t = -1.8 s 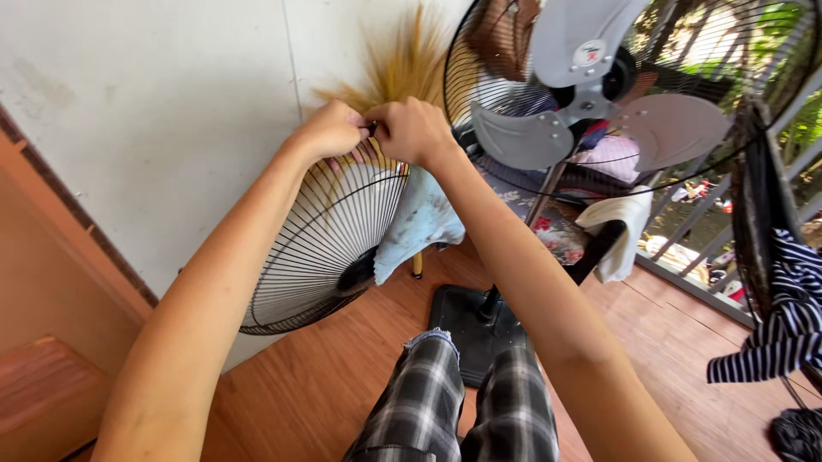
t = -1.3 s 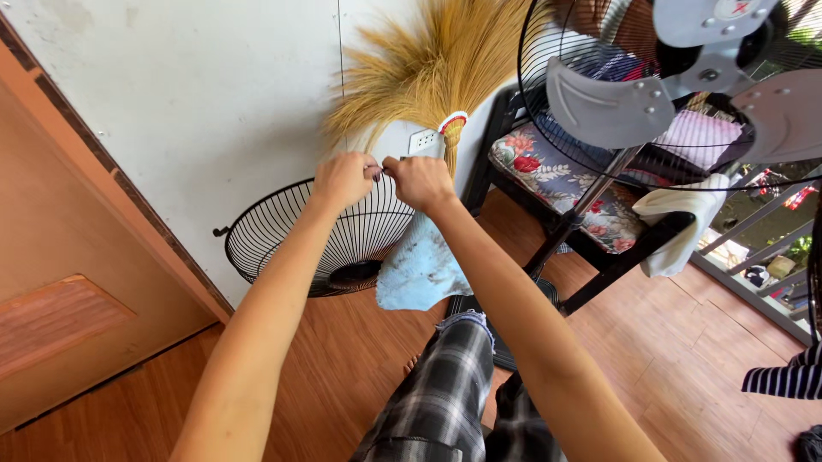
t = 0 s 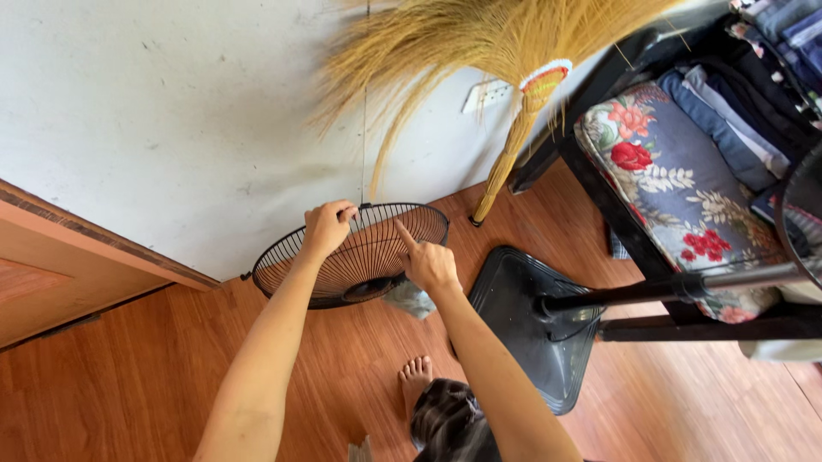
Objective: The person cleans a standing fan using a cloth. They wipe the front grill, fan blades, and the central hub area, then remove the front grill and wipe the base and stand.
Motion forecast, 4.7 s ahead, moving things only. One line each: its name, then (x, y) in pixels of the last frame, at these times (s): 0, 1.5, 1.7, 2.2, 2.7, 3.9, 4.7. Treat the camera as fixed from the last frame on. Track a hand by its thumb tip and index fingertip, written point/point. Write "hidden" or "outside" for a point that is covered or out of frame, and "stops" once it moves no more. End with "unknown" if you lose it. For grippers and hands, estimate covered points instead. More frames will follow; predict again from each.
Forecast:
round black wire fan grill: (349, 255) (334, 226) (337, 225) (588, 245) stops
light blue cleaning cloth: (411, 298) (367, 280) (371, 279) (497, 286) (710, 311) hidden hidden
left hand: (354, 209)/(355, 217) (341, 207)/(325, 186) (346, 214)/(325, 190) (509, 267)/(513, 231) (732, 271)/(725, 252) unknown
right hand: (398, 255)/(400, 218) (363, 234)/(372, 196) (379, 235)/(382, 208) (554, 239)/(549, 229) (781, 299)/outside unknown

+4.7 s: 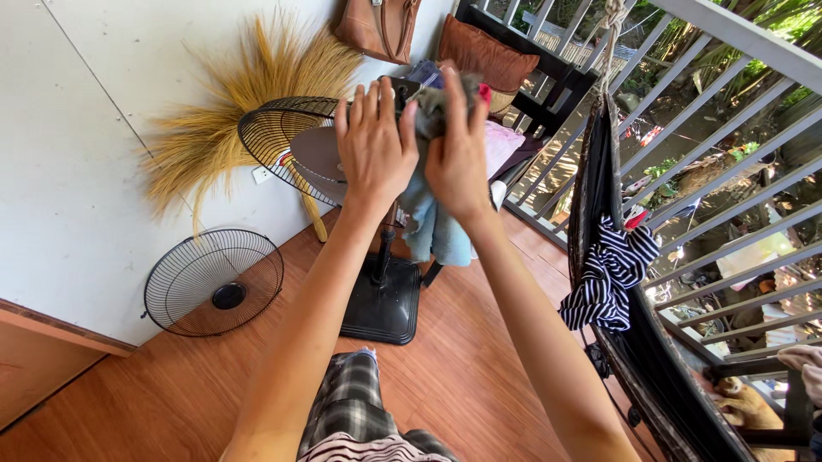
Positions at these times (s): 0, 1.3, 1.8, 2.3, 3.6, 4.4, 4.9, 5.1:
light blue cleaning cloth: (432, 186) (472, 164) (422, 131) (446, 157) (432, 138) (404, 124) (406, 140) (411, 128)
black standing fan with gray blades: (353, 160) (388, 157) (389, 168) (384, 176) (391, 157) (355, 186) stops
left hand: (411, 105)/(381, 77) (392, 138)/(377, 79) (398, 116)/(355, 101) (383, 127)/(348, 124) (422, 127)/(378, 72) (372, 147)/(346, 124) (379, 149)/(331, 73) (388, 151)/(335, 69)
right hand: (445, 138)/(444, 83) (421, 106)/(407, 70) (378, 148)/(349, 129) (446, 161)/(424, 138) (432, 141)/(427, 102) (389, 98)/(367, 64) (396, 115)/(375, 88) (416, 144)/(405, 109)

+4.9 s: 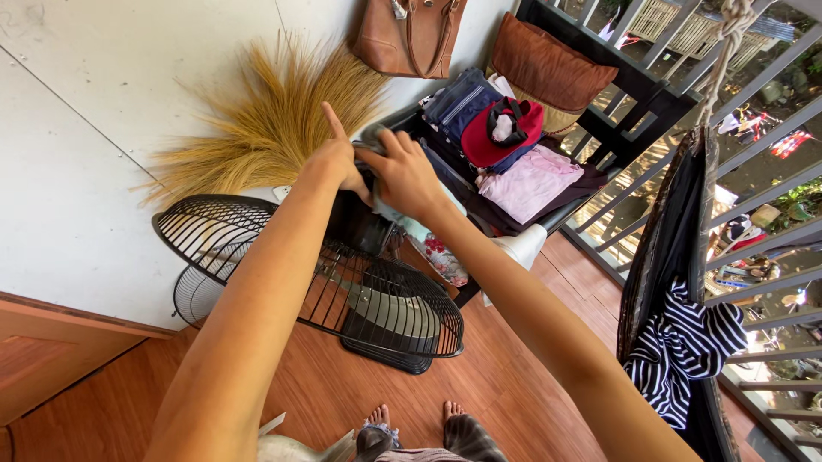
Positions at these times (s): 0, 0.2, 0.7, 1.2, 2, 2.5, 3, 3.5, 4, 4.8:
light blue cleaning cloth: (392, 205) (401, 191) (410, 237) (424, 224) (423, 246) (409, 216) (421, 186) (388, 180) (416, 196) (411, 240)
black standing fan with gray blades: (344, 246) (342, 248) (334, 240) (325, 235) (318, 222) (328, 230) (321, 231) (316, 228) (317, 221) (329, 233)
left hand: (372, 202)/(328, 110) (381, 207)/(329, 109) (367, 210)/(345, 116) (367, 227)/(381, 143) (356, 241)/(383, 163) (361, 242)/(376, 165) (360, 245)/(378, 171) (370, 231)/(363, 151) (411, 229)/(364, 147) (422, 210)/(354, 169)
right hand: (384, 174)/(356, 145) (408, 206)/(392, 171) (413, 211)/(424, 184) (433, 198)/(433, 177) (429, 203)/(434, 190) (405, 153)/(403, 159) (419, 174)/(418, 162) (385, 189)/(384, 160) (405, 160)/(406, 145) (429, 184)/(421, 176)

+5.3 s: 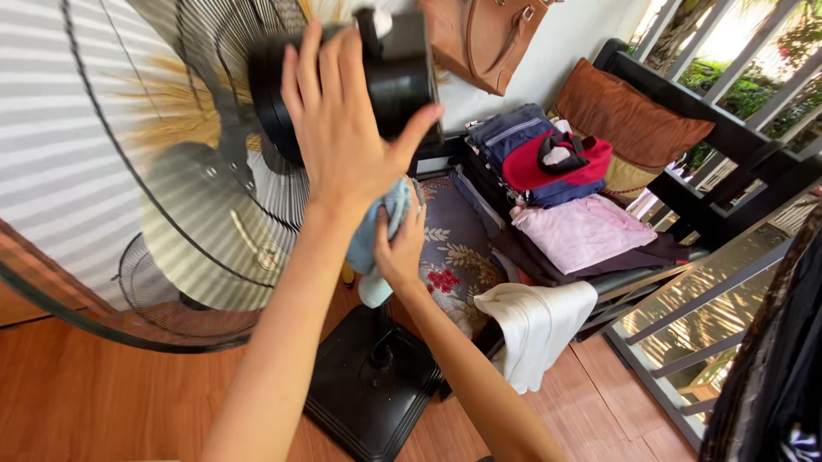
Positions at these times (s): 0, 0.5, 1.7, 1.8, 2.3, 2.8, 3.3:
light blue cleaning cloth: (375, 237) (418, 282) (385, 231) (384, 241) (406, 154) (424, 140) (411, 284)
black standing fan with gray blades: (276, 109) hidden (368, 153) stops
right hand: (382, 207)/(406, 179) (364, 224)/(400, 200) (362, 166)/(380, 145) (366, 187)/(376, 171) (406, 91)/(397, 76) (442, 48)/(427, 44) (427, 237)/(448, 209)

